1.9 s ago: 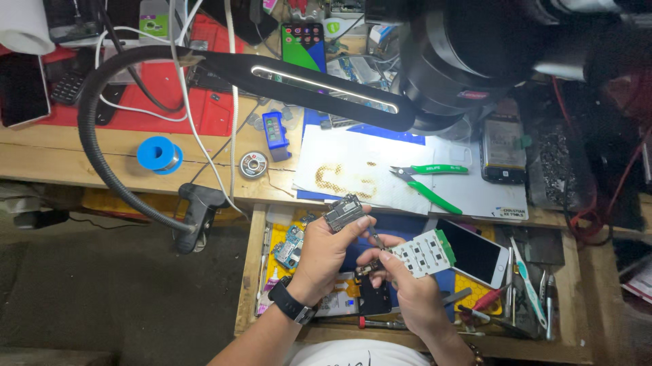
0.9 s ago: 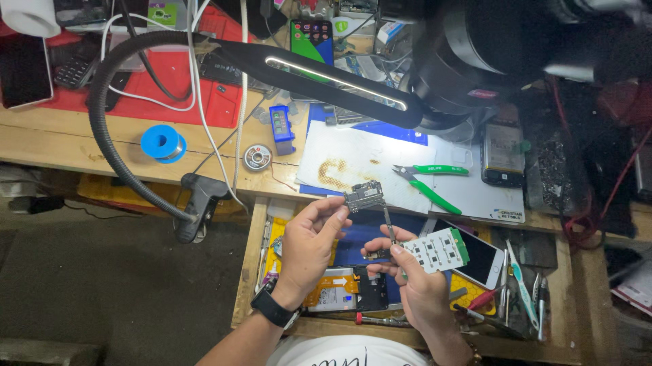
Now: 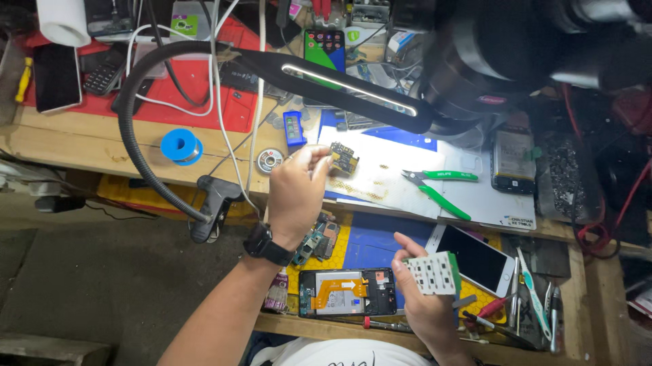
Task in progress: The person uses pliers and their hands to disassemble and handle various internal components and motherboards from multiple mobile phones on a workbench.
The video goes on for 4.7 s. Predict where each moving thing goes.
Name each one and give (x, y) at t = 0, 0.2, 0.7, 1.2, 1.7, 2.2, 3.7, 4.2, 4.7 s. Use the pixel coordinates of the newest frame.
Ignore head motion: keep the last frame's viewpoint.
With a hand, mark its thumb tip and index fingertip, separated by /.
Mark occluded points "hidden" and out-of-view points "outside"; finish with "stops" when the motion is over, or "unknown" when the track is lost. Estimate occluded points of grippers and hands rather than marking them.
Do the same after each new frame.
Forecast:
green motherboard with white keypad side: (433, 274) (424, 265) (393, 244) (381, 226) (381, 234) (369, 229) (334, 172) stops
black keypad phone with open back: hidden hidden hidden hidden hidden hidden hidden (565, 323) (425, 248)
left hand: (328, 158)/(328, 148) (324, 163)/(329, 148) (377, 247)/(376, 221) (377, 258)/(377, 224) (356, 243)/(367, 230) (335, 219)/(347, 203) (467, 303)/(466, 285) (527, 300)/(537, 291) (408, 249)/(411, 221)
right hand: (396, 264)/(397, 239) (390, 269)/(389, 265) (424, 242)/(380, 248) (426, 273)/(381, 230) (411, 230)/(411, 208) (393, 245)/(390, 237) (507, 300)/(512, 274) (535, 339)/(547, 302) (451, 273)/(437, 258)

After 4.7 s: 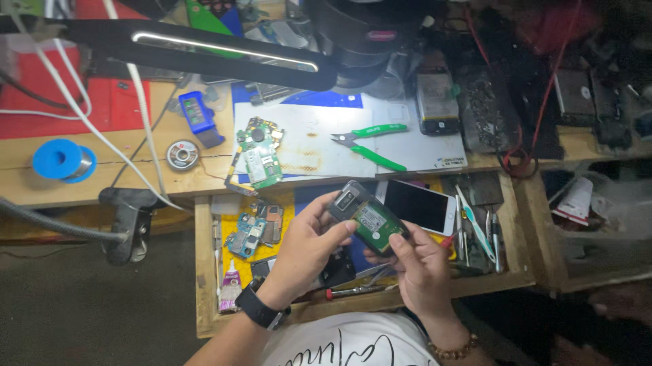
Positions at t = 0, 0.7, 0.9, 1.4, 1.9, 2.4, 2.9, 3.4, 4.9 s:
black keypad phone with open back: (369, 218) (328, 218) (311, 223) (310, 223) (315, 220) (301, 219) (278, 173) (303, 155) (303, 154)
left hand: (351, 224)/(350, 194) (316, 227)/(294, 192) (312, 235)/(318, 217) (304, 233)/(309, 212) (311, 242)/(309, 212) (303, 241)/(293, 202) (281, 223)/(256, 174) (226, 243)/(217, 224) (215, 235)/(209, 224)
right hand: (397, 237)/(383, 224) (339, 235)/(336, 234) (324, 256)/(319, 228) (334, 241)/(326, 231) (336, 235)/(326, 228) (314, 256)/(319, 215) (308, 198)/(290, 172) (335, 168)/(299, 157) (337, 163)/(298, 155)

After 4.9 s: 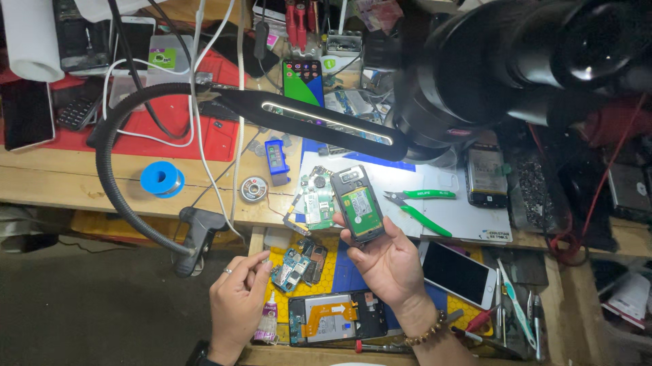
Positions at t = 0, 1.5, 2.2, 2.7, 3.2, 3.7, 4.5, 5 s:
green motherboard with white keypad side: (318, 201) (323, 201) (295, 188) (311, 193) (313, 196) (302, 188) (343, 199) (382, 225)
black keypad phone with open back: (358, 203) (343, 182) (351, 182) (358, 181) (359, 181) (363, 184) (322, 184) (360, 207)
left hand: (269, 265)/(264, 254) (326, 232)/(319, 215) (288, 212)/(285, 209) (301, 223)/(296, 213) (307, 228)/(302, 215) (291, 213)/(288, 207) (334, 241)/(330, 230) (353, 274)/(366, 256)
right hand: (388, 216)/(352, 204) (354, 195)/(357, 176) (361, 198)/(368, 180) (373, 195)/(372, 181) (373, 194)/(372, 182) (385, 197)/(380, 180) (378, 210)/(357, 207) (386, 234)/(385, 213)

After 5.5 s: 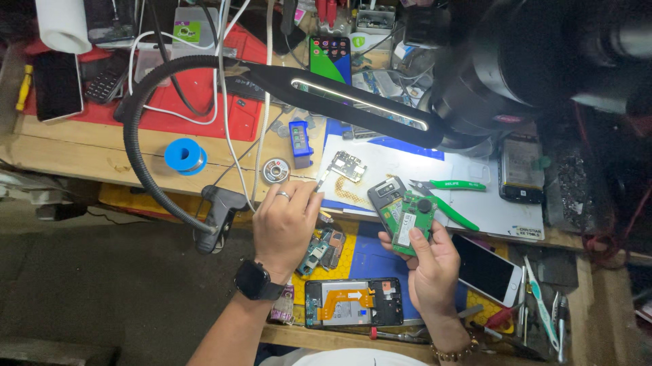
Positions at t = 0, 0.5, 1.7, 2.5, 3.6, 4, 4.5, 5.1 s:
small dark circuit board with long flex strip: (347, 166) (351, 167) (370, 187) (343, 220) (311, 223) (304, 219) (306, 209) (315, 199)
green motherboard with white keypad side: (415, 224) (414, 225) (387, 205) (379, 221) (389, 220) (381, 178) (372, 172) (367, 170)
black keypad phone with open back: (390, 204) (390, 205) (363, 185) (359, 194) (367, 198) (363, 160) (354, 155) (353, 153)
left hand: (320, 196)/(315, 187) (321, 196)/(317, 182) (381, 247)/(383, 217) (355, 239)/(348, 235) (321, 241)/(325, 214) (291, 217)/(318, 203) (288, 203)/(320, 195) (296, 196)/(328, 187)
right hand: (415, 230)/(409, 214) (415, 233)/(409, 215) (392, 220)/(381, 200) (385, 228)/(376, 210) (391, 226)/(380, 208) (380, 186)/(385, 160) (370, 181)/(387, 152) (368, 183)/(381, 157)

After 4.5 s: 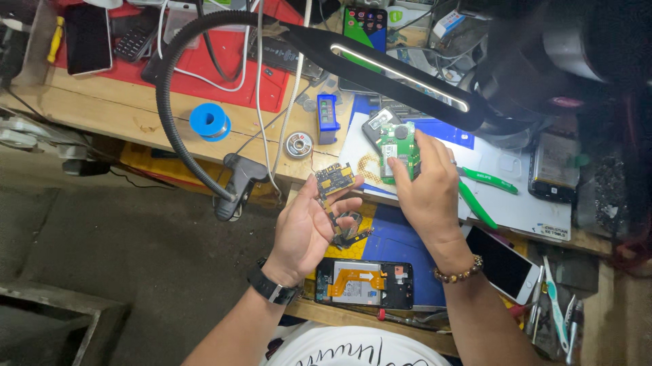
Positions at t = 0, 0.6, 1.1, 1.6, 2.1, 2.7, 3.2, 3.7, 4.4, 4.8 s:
small dark circuit board with long flex strip: (334, 179) (340, 171) (348, 166) (353, 172) (353, 173) (346, 170) (342, 166) (346, 154) (359, 135) (362, 128)
green motherboard with white keypad side: (397, 151) (393, 150) (390, 151) (390, 151) (390, 151) (390, 151) (394, 149) (392, 145) (384, 150) (384, 150)
black keypad phone with open back: (380, 132) (380, 130) (381, 134) (381, 134) (381, 134) (381, 134) (376, 131) (375, 134) (377, 152) (377, 152)
left hand: (308, 177)/(341, 171) (317, 171)/(350, 164) (324, 166)/(356, 158) (335, 185)/(343, 172) (333, 179)/(342, 174) (332, 181)/(335, 172) (329, 179)/(331, 169) (330, 165)/(322, 157) (346, 152)/(346, 142) (326, 188)/(327, 176)
right hand: (393, 161)/(415, 132) (392, 162)/(408, 137) (377, 232)/(373, 220) (403, 209)/(410, 185) (395, 214)/(391, 211) (401, 198)/(407, 190) (380, 166)/(405, 148) (382, 165)/(404, 143) (394, 155)/(395, 148) (401, 149)/(403, 138)

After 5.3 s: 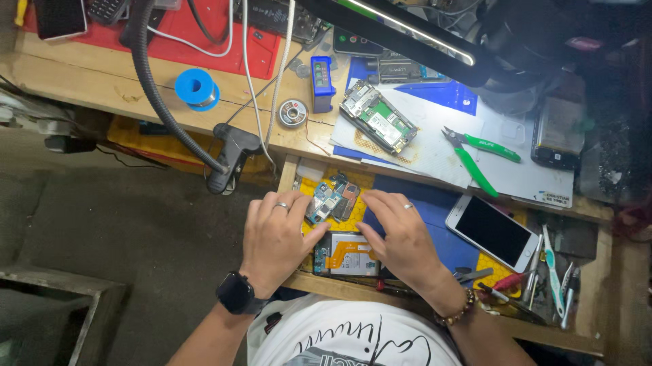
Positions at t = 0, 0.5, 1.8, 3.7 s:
left hand: (322, 227)/(309, 202) (320, 221)/(309, 203) (307, 212)/(304, 199) (287, 204)/(285, 194)
right hand: (361, 227)/(363, 197) (339, 230)/(349, 190) outside outside

